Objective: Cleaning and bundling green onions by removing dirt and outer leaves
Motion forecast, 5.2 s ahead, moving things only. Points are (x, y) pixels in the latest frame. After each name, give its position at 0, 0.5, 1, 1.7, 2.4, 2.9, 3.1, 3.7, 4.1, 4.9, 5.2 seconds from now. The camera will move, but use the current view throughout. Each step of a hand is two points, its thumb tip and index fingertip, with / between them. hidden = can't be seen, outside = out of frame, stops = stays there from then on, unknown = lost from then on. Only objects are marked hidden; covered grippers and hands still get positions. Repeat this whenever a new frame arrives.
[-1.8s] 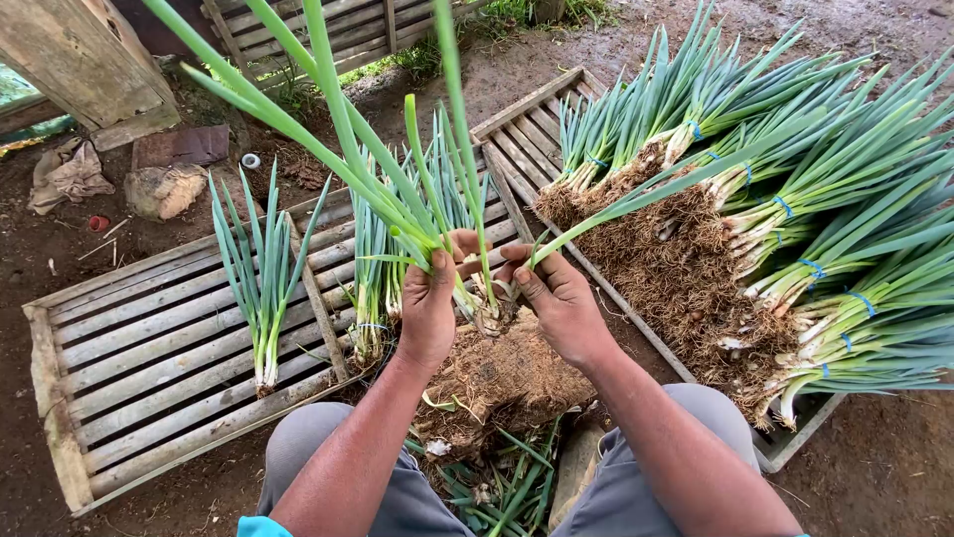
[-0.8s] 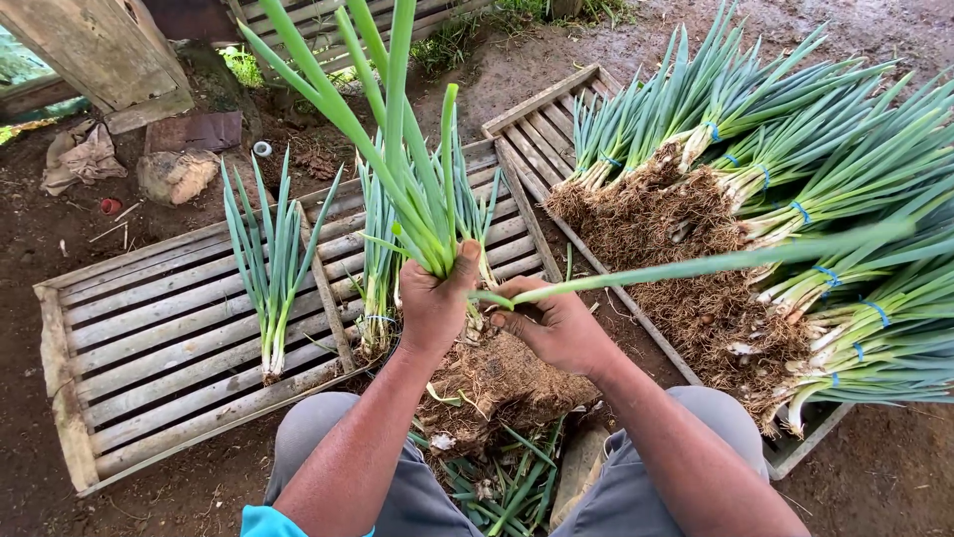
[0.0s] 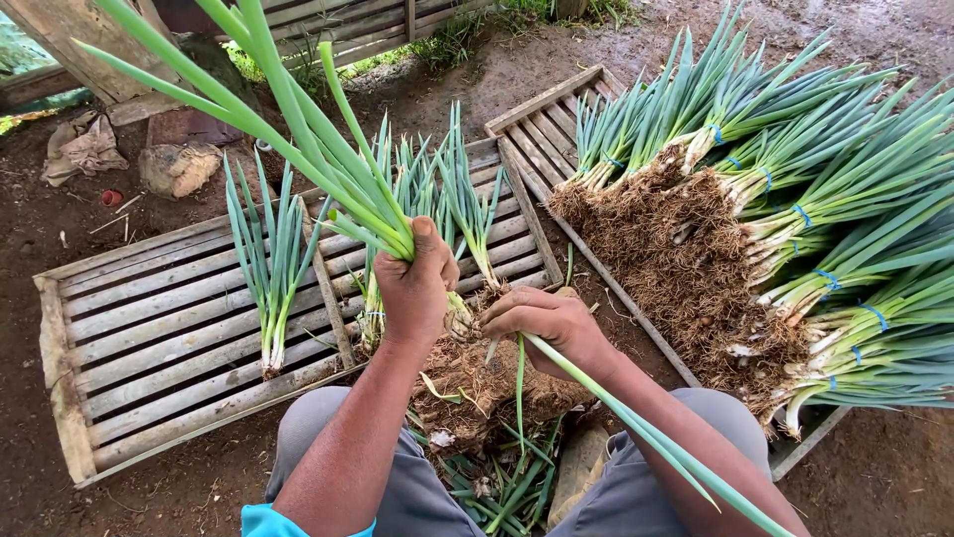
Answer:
bunch of green onions: (365, 194) (346, 185) (365, 186) (493, 224) (438, 198) (378, 186) (404, 196) (410, 201) (308, 204) (382, 207) (397, 211)
single green onion: (619, 409) (623, 422) (648, 288) hidden hidden hidden hidden hidden hidden hidden hidden
left hand: (424, 220)/(438, 249) (394, 209)/(426, 260) (426, 217)/(436, 242) (537, 282)/(529, 274) (485, 244)/(489, 253) (444, 226)/(449, 232) (460, 243)/(462, 247) (466, 240)/(475, 233) (373, 213)/(388, 203) (440, 232)/(444, 245) (452, 233)/(457, 249)
right hand: (499, 321)/(488, 342) (505, 330)/(490, 348) (512, 321)/(510, 300) (526, 333)/(515, 274) (545, 291)/(542, 283) (563, 332)/(561, 312) (549, 300)/(549, 264) (519, 317)/(520, 316) (542, 300)/(526, 311) (492, 335)/(496, 299) (471, 333)/(475, 308)

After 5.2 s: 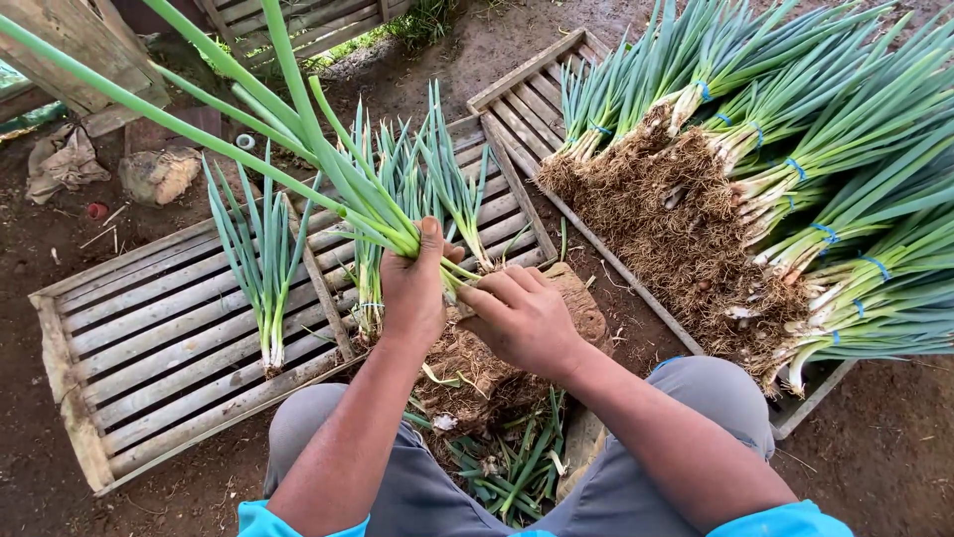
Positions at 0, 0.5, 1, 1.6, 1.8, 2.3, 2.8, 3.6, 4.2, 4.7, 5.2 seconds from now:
bunch of green onions: (373, 201) (330, 195) (251, 206) (316, 224) (313, 239) (338, 228) (374, 212) (372, 204) (410, 172) (438, 178) (331, 185)
left hand: (430, 220)/(438, 235) (384, 206)/(405, 237) (311, 204)/(345, 233) (417, 237)/(410, 231) (413, 248)/(403, 232) (428, 248)/(422, 227) (462, 261)/(460, 239) (454, 264)/(452, 226) (441, 235)/(442, 214) (491, 251)/(487, 255) (409, 214)/(411, 218)
right hand: (458, 319)/(459, 293) (482, 304)/(484, 298) (501, 342)/(494, 338) (476, 311)/(472, 299) (483, 300)/(494, 285) (471, 308)/(475, 282) (482, 293)/(483, 280) (483, 286)/(491, 282) (489, 299)/(487, 291) (501, 269)/(506, 268) (518, 267)/(518, 264)

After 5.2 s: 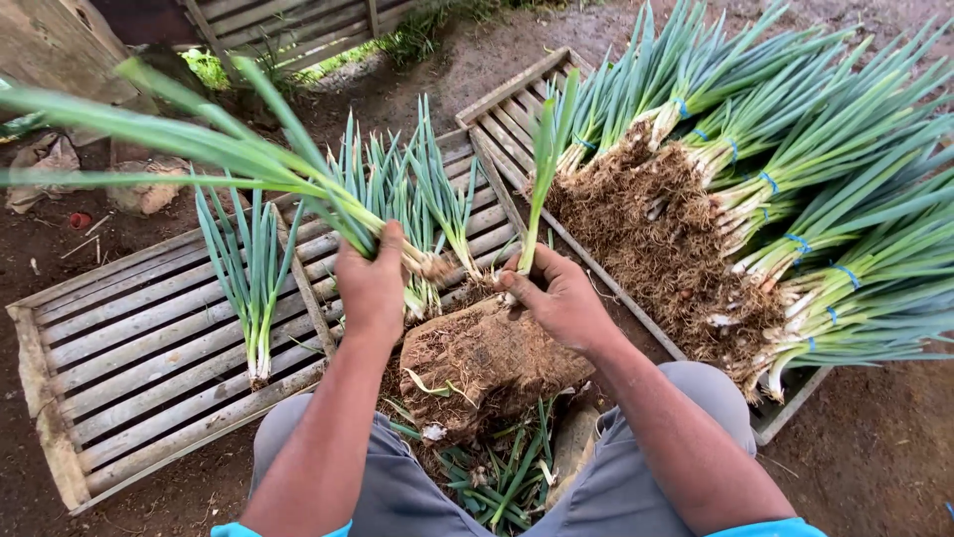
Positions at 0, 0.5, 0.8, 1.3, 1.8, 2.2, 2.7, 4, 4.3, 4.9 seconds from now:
bunch of green onions: (320, 194) (427, 175) (384, 202) (383, 225) (381, 224) (321, 227) (385, 227) (366, 198) (408, 191) (419, 206)
left hand: (398, 222)/(400, 226) (473, 269)/(468, 257) (457, 262)/(459, 264) (447, 265)/(464, 226) (449, 244)/(475, 255) (385, 227)/(404, 223) (456, 248)/(470, 244) (418, 232)/(424, 241) (454, 229)/(431, 249) (425, 236)/(439, 247)
right hand: (506, 273)/(506, 271) (504, 271)/(494, 260) (491, 280)/(477, 264) (484, 289)/(474, 259) (476, 298)/(469, 239) (509, 283)/(494, 276) (485, 285)/(486, 280) (498, 284)/(497, 254) (454, 329)/(461, 294) (459, 317)/(458, 282)

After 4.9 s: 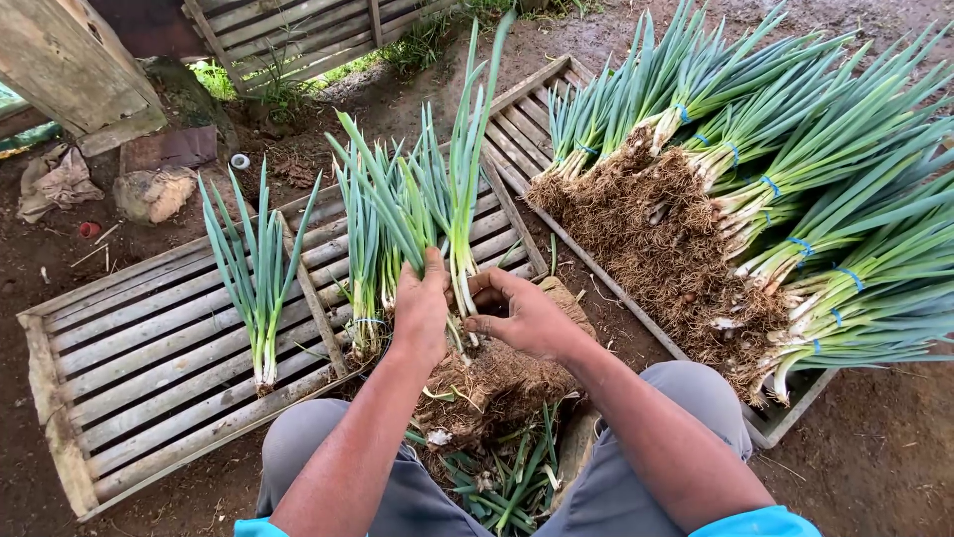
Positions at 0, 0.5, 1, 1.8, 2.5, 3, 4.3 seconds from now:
bunch of green onions: (425, 216) (420, 214) (371, 205) (341, 207) (382, 200) (398, 204) (382, 219)
left hand: (431, 245)/(444, 256) (448, 250)/(449, 264) (433, 243)/(446, 250) (401, 232)/(425, 235) (433, 243)/(447, 224) (448, 255)/(455, 225) (448, 254)/(460, 245)
right hand: (464, 326)/(463, 290) (494, 305)/(486, 270) (485, 291)/(486, 271) (501, 307)/(497, 281) (496, 294)/(484, 272) (496, 295)/(494, 283) (511, 294)/(508, 280)

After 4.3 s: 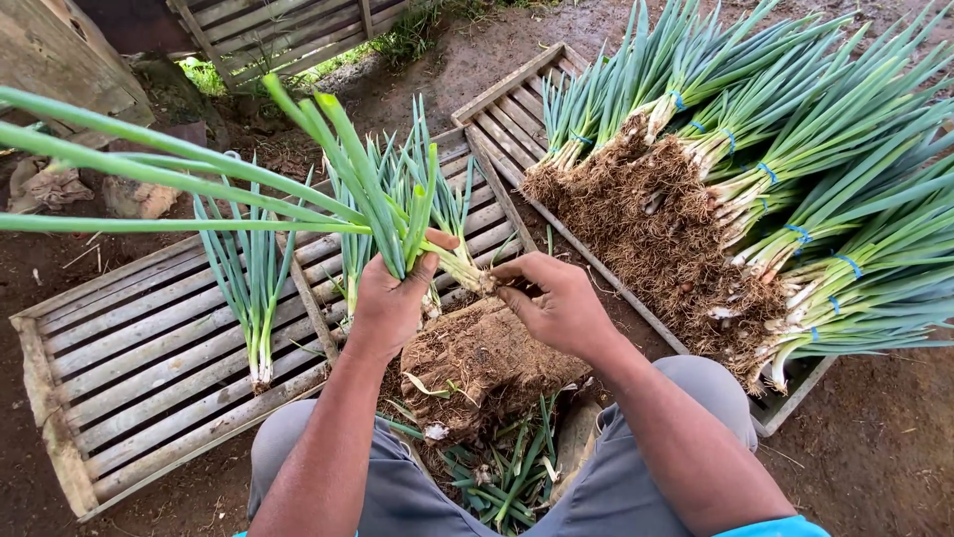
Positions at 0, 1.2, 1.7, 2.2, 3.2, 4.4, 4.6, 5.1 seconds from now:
bunch of green onions: (365, 216) (324, 224) (354, 207) (392, 219) (288, 210) (457, 230) (434, 205) (374, 207)
left hand: (434, 251)/(446, 242) (405, 246)/(409, 225) (407, 248)/(406, 242) (428, 277)/(429, 269) (335, 239)/(341, 237) (489, 291)/(492, 272) (476, 271)/(474, 272) (455, 253)/(461, 245)
right hand: (500, 291)/(497, 276) (513, 303)/(514, 300) (542, 325)/(542, 308) (502, 290)/(508, 285) (490, 319)/(487, 297) (486, 217)/(467, 229) (491, 198)/(472, 192) (497, 302)/(488, 300)

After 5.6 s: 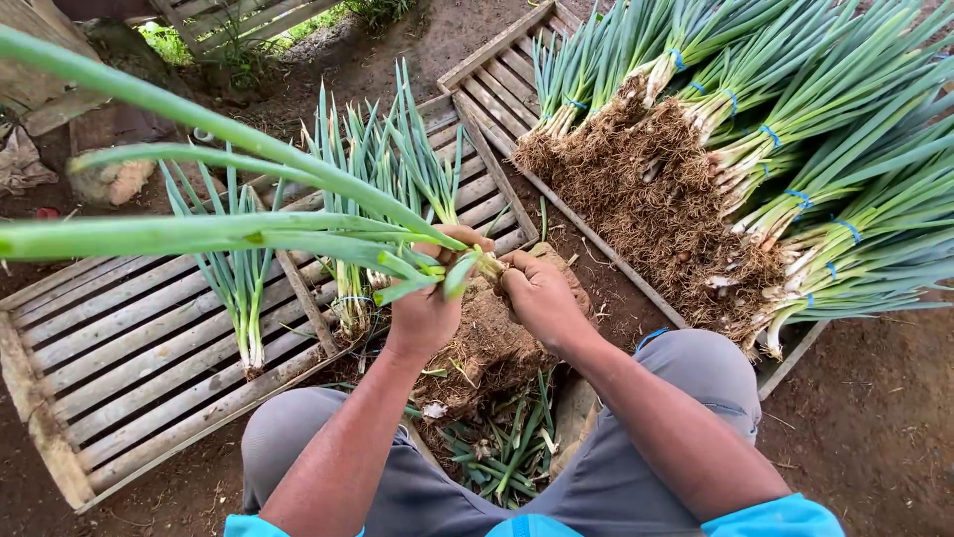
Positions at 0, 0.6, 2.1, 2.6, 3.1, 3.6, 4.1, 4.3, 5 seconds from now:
bunch of green onions: (373, 239) (333, 233) (301, 220) (302, 213) (308, 213) (344, 198) (296, 193) (250, 194) (232, 191)
left hand: (477, 249)/(475, 239) (435, 230)/(441, 227) (388, 235)/(390, 190) (400, 231)/(398, 207) (408, 227)/(403, 208) (441, 229)/(441, 222) (372, 214)/(379, 217) (335, 212)/(340, 211) (313, 206)/(322, 203)
right hand: (509, 282)/(487, 275) (508, 278)/(480, 269) (474, 296)/(464, 254) (485, 290)/(484, 278) (490, 294)/(488, 287) (460, 291)/(460, 283) (478, 295)/(475, 306) (475, 314)/(475, 313) (469, 356)/(474, 345)

